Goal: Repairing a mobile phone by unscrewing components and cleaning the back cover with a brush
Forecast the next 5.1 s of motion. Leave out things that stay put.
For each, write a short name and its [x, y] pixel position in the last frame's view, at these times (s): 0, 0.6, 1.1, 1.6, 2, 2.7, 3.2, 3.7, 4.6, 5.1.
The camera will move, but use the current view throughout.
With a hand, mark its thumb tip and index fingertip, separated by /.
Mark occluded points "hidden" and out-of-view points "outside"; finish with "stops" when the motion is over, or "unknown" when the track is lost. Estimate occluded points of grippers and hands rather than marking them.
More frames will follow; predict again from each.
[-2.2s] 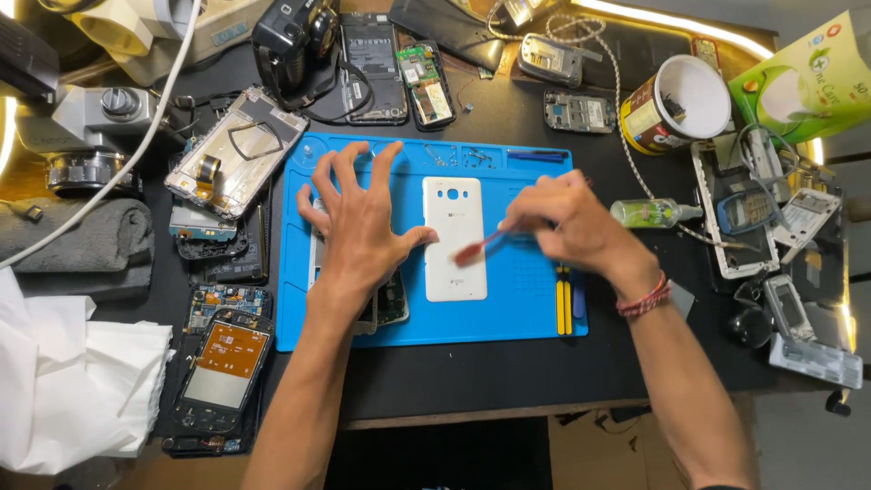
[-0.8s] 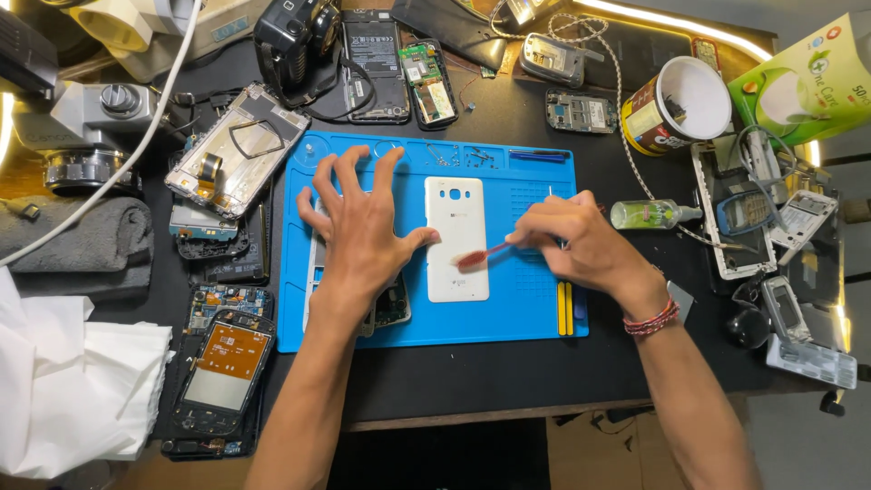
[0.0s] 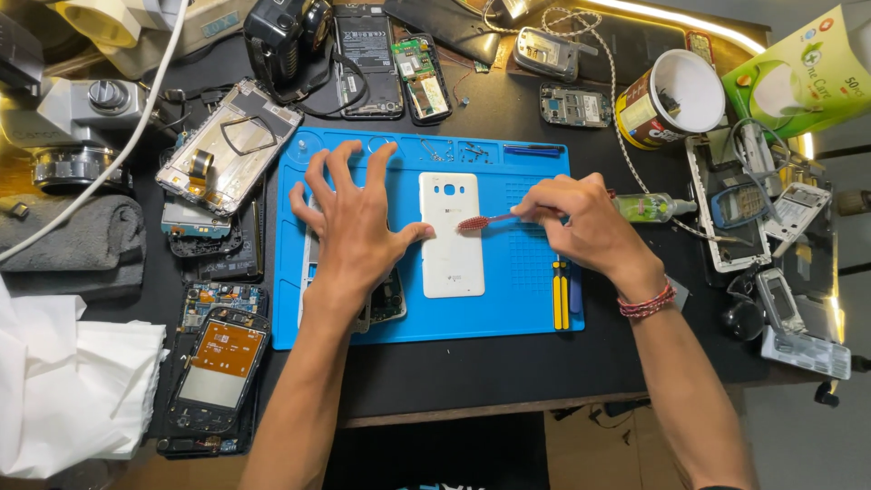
red toothbrush: [506, 218] [495, 252] [497, 244] [486, 256] [488, 266] [502, 258] [487, 274] [507, 283] [508, 271] [500, 322]
right hand: [527, 208]/[524, 224] [512, 239]/[513, 258] [518, 233]/[518, 251] [507, 246]/[504, 267] [507, 256]/[506, 275] [520, 252]/[516, 266] [505, 262]/[504, 281] [531, 269]/[533, 286] [527, 263]/[524, 277] [516, 308]/[519, 325]

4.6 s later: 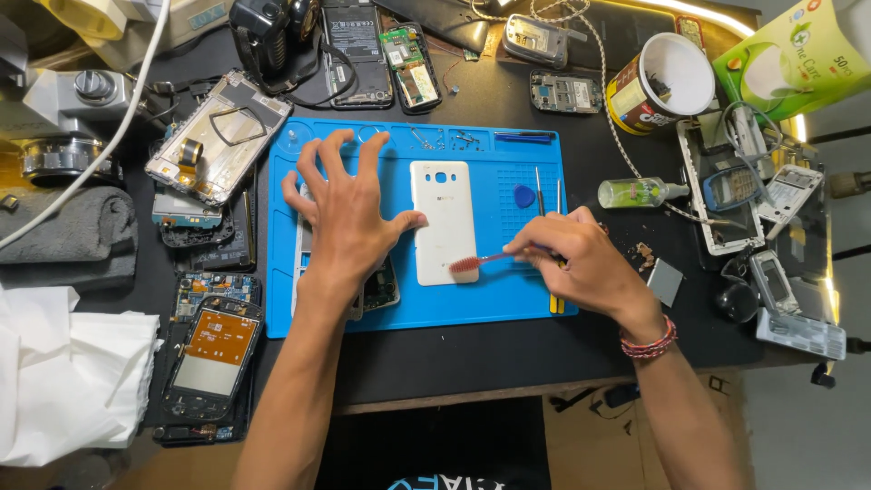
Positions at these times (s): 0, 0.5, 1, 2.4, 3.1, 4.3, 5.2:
red toothbrush: [499, 256] [492, 306] [500, 295] [491, 264] [490, 246] [492, 228] [477, 253]
left hand: [416, 222]/[383, 140] [413, 220]/[386, 149] [410, 221]/[384, 157] stops
right hand: [518, 247]/[516, 261] [508, 292]/[511, 309] [515, 290]/[519, 299] [514, 256]/[509, 273] [511, 237]/[504, 252] [517, 225]/[506, 237] [501, 245]/[498, 262]

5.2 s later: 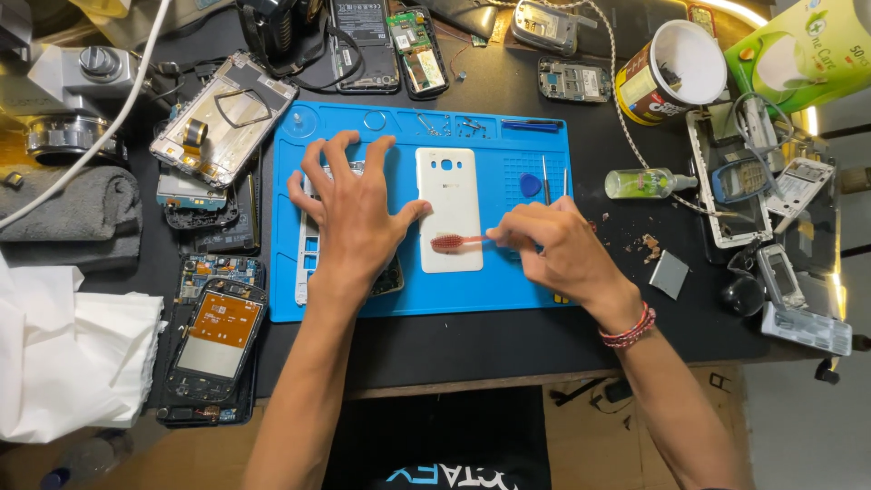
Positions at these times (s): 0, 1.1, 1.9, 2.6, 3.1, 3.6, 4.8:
red toothbrush: [483, 240] [491, 225] [494, 227] [490, 236] [486, 218] [483, 229] [499, 206]
right hand: [508, 231]/[504, 249] [510, 222]/[508, 239] [517, 225]/[513, 241] [515, 232]/[510, 251] [512, 216]/[506, 237] [505, 228]/[499, 241] [525, 209]/[518, 225]

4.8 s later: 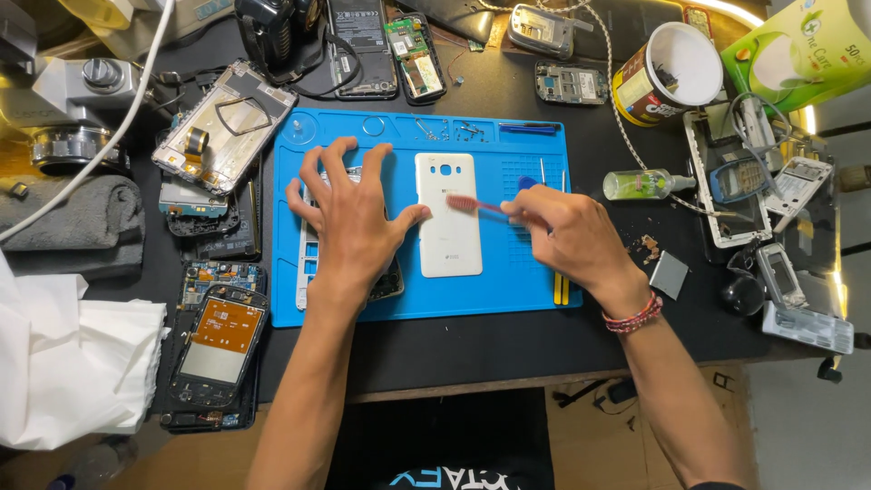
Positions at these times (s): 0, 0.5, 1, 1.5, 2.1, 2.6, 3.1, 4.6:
red toothbrush: [497, 210] [507, 243] [505, 251] [486, 248] [502, 219] stops
left hand: [419, 213]/[385, 152] [419, 213]/[385, 153] [419, 213]/[388, 153] [420, 212]/[387, 152] [417, 218]/[423, 203] [407, 254]/[440, 245] [407, 250]/[434, 249] [437, 236]/[430, 201]
right hand: [523, 212]/[516, 228] [532, 235]/[525, 252] [529, 241]/[525, 259] [511, 244]/[507, 258] [518, 222]/[517, 229] stops

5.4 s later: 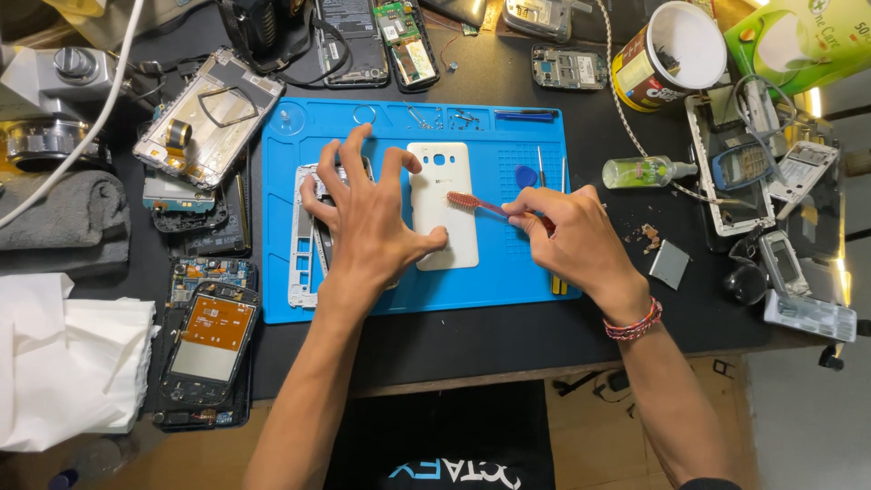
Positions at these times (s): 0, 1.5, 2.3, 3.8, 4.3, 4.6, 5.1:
red toothbrush: [497, 210] [480, 237] [479, 222] [473, 243] [508, 254] [506, 254] [492, 267]
left hand: [438, 232]/[411, 174] [409, 204]/[404, 181] stops
right hand: [512, 216]/[511, 222] [498, 237]/[501, 250] [496, 216]/[493, 231] [491, 237]/[495, 251] [521, 248]/[527, 257] [519, 250]/[524, 259] [506, 262]/[508, 270]

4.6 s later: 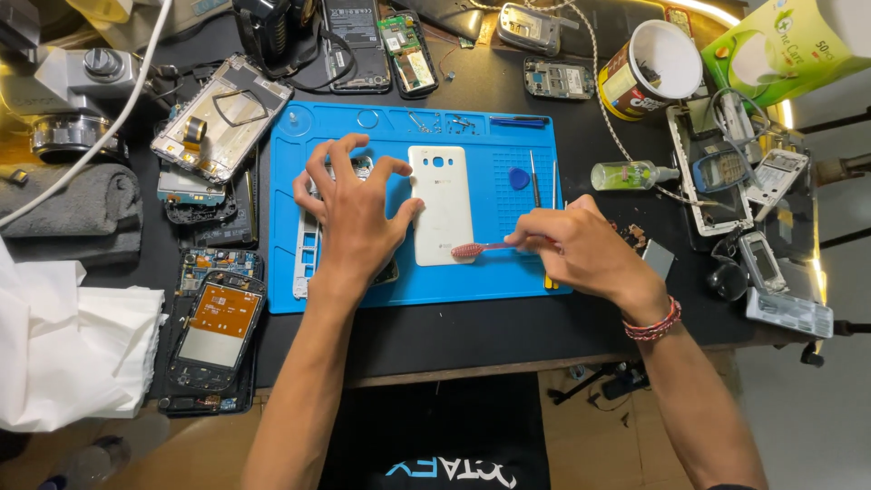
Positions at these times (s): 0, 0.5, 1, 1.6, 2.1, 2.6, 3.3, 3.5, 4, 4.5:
red toothbrush: [501, 246] [488, 258] [486, 295] [490, 283] [483, 286] [522, 310] [549, 288] [521, 330] [554, 277] [555, 242]
left hand: [410, 203]/[401, 178] [410, 204]/[399, 178] [409, 207]/[395, 186] [409, 206]/[399, 200] [410, 209]/[401, 208] [409, 241]/[423, 234] [409, 309]/[453, 289] [409, 308]/[453, 282] [413, 310]/[450, 279] [429, 311]/[445, 279]
right hand: [513, 242]/[518, 251] [502, 253]/[503, 260] [501, 288]/[508, 297] [507, 280]/[504, 284] [499, 288]/[499, 289] [542, 314]/[537, 316] [561, 299]/[560, 298] [537, 342]/[541, 342] [565, 290]/[567, 284] [485, 283]/[498, 247]

